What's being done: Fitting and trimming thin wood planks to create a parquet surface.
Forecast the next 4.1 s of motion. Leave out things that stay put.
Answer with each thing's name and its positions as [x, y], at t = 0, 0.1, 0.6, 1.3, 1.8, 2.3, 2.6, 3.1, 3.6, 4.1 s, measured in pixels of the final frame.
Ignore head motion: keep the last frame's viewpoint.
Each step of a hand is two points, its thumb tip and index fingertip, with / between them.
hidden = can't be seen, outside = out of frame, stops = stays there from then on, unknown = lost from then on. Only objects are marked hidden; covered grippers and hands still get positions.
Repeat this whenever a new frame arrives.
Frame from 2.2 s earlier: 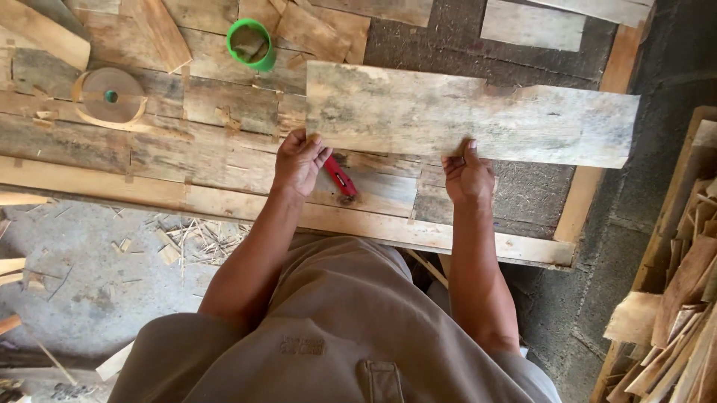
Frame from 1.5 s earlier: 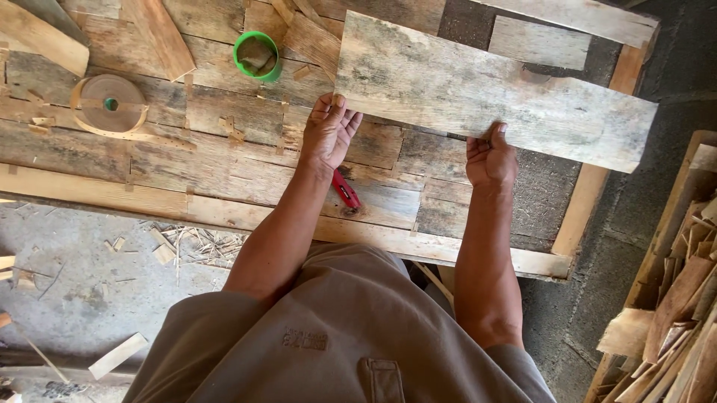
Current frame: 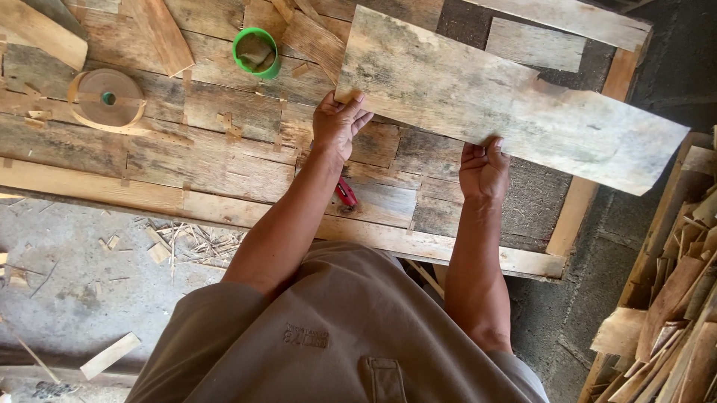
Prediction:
long pale weathered wood veneer plank: [504, 101] [507, 99] [535, 66] [519, 54] [510, 49] [506, 43] stops
left hand: [361, 95]/[357, 93] [362, 90]/[362, 89] [352, 82]/[361, 57] [356, 65]/[376, 45] [364, 61]/[382, 46] [363, 59]/[378, 44] [364, 56]/[376, 44] [363, 53]/[373, 47] [359, 54]/[373, 48] [363, 57]/[381, 37]
right hand: [502, 139]/[494, 139] [504, 131]/[495, 135] [534, 91]/[520, 92] [519, 79]/[501, 83] [512, 80]/[501, 80] [499, 71]/[494, 87] [496, 73]/[493, 90] [496, 75]/[493, 89] [493, 76]/[491, 88] [409, 115]/[404, 130]

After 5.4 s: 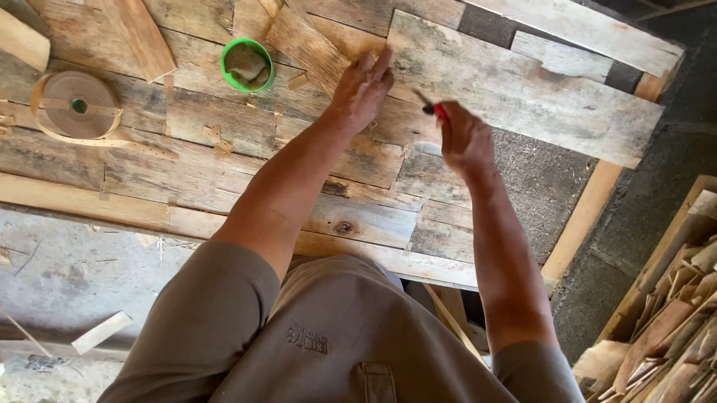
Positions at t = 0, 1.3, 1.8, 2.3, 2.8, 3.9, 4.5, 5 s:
long pale weathered wood veneer plank: [521, 90] [519, 83] [518, 84] [518, 84] [516, 80] [519, 137] [472, 165] [444, 151]
red utility knife: [446, 116] [440, 50] [442, 52] [443, 49] [444, 49] hidden hidden [509, 50]
left hand: [376, 82]/[387, 77] [375, 90]/[389, 71] [374, 90]/[389, 71] [378, 92]/[389, 69] [375, 88]/[387, 61] [488, 97]/[495, 96] [459, 63]/[450, 78] [448, 72]/[430, 73]
right hand: [443, 112]/[437, 115] [433, 54]/[424, 44] [436, 55]/[426, 43] [431, 58]/[425, 41] [432, 52]/[427, 40] [535, 86]/[546, 59] [522, 89]/[533, 50] [512, 80]/[516, 37]

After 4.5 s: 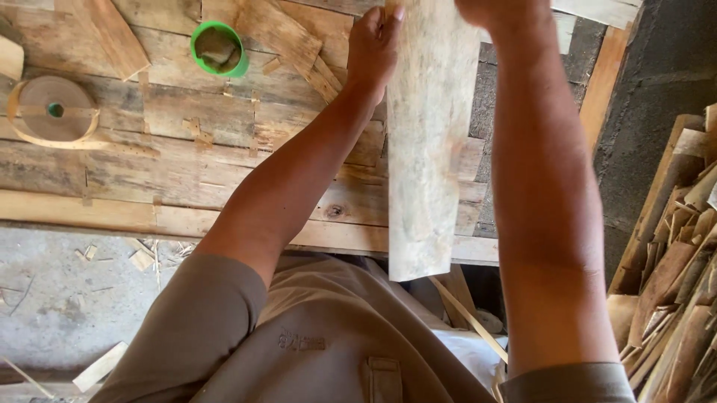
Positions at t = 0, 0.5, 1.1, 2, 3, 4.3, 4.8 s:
long pale weathered wood veneer plank: [430, 112] [407, 113] [406, 119] stops
red utility knife: hidden [451, 6] [438, 17] [438, 18] [436, 20] [434, 36] [432, 46]
left hand: [399, 7]/[395, 28] [397, 34]/[383, 39] [393, 195]/[403, 132] stops
right hand: [462, 29]/outside [457, 33]/outside [442, 42]/[444, 8] [442, 43]/[441, 17] [440, 41]/[437, 17] [439, 57]/[436, 31] [436, 68]/[436, 39]

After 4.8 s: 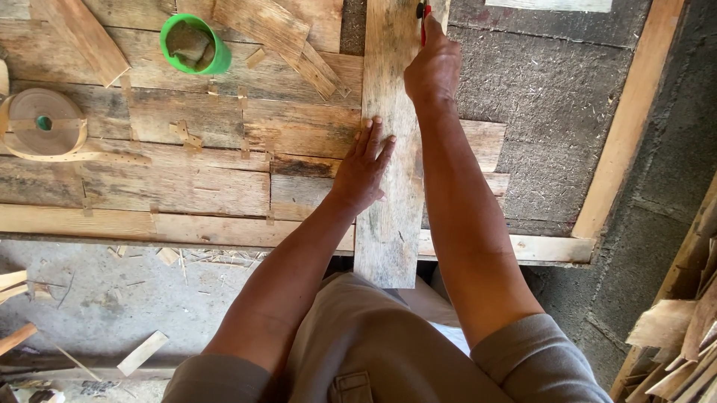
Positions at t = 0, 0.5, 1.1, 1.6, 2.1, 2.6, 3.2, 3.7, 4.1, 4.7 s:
red utility knife: [425, 29] [424, 40] [423, 50] [423, 56] [422, 66] [422, 77] [419, 93] [419, 98] [419, 107] [418, 109]
right hand: [432, 55]/[429, 20] [433, 69]/[431, 30] [430, 73]/[431, 39] [429, 83]/[430, 46] [430, 93]/[431, 55] [430, 103]/[429, 67] [426, 120]/[425, 82] [425, 125]/[425, 87] [425, 135]/[425, 97] [423, 139]/[425, 99]

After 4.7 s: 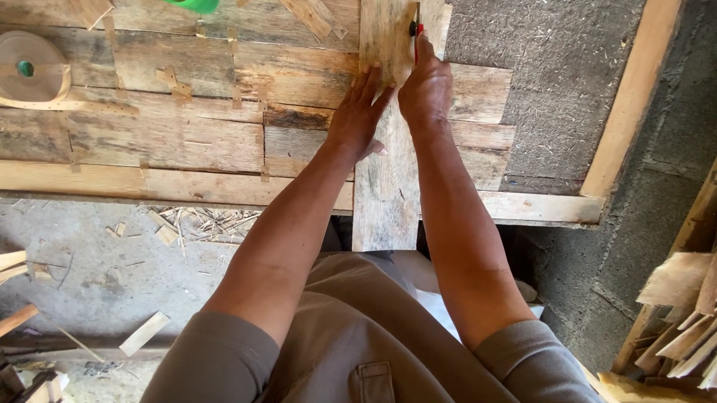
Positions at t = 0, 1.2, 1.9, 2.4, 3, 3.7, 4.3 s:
long pale weathered wood veneer plank: [393, 73] [399, 78] [401, 82] [401, 83] [399, 87] [399, 93] [398, 95]
red utility knife: [418, 47] [418, 58] [418, 68] [418, 75] [415, 83] [415, 98] [413, 104]
right hand: [425, 81]/[425, 35] [425, 88]/[424, 50] [427, 101]/[426, 59] [426, 104]/[425, 67] [422, 113]/[422, 75] [422, 122]/[420, 88] [419, 126]/[419, 97]

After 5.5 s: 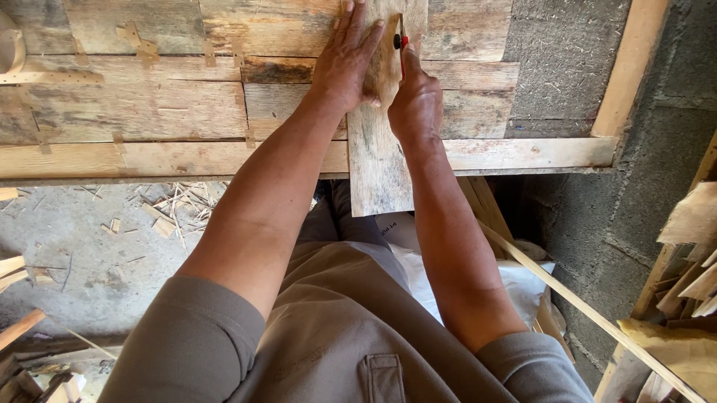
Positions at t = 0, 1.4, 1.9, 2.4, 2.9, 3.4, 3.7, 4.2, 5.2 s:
long pale weathered wood veneer plank: [387, 43] [389, 38] [388, 38] [390, 36] [394, 30] [398, 31] [382, 20] [379, 19] [374, 34]
red utility knife: [403, 59] [405, 73] [405, 89] [411, 86] [414, 88] [425, 83] [423, 88] [419, 74] [407, 25]
left hand: [376, 109]/[379, 17] [379, 103]/[380, 9] [379, 100]/[380, 8] [347, 172]/[334, 185] [363, 193]/[364, 182] [360, 187]/[360, 177] [357, 175]/[356, 168] [359, 155]/[339, 122] [383, 168]/[379, 119]
right hand: [414, 83]/[410, 46] [413, 98]/[414, 63] [410, 109]/[412, 75] [415, 106]/[419, 74] [414, 106]/[423, 73] [425, 108]/[437, 71] [424, 113]/[434, 75] [424, 95]/[431, 60] [413, 43]/[417, 13]

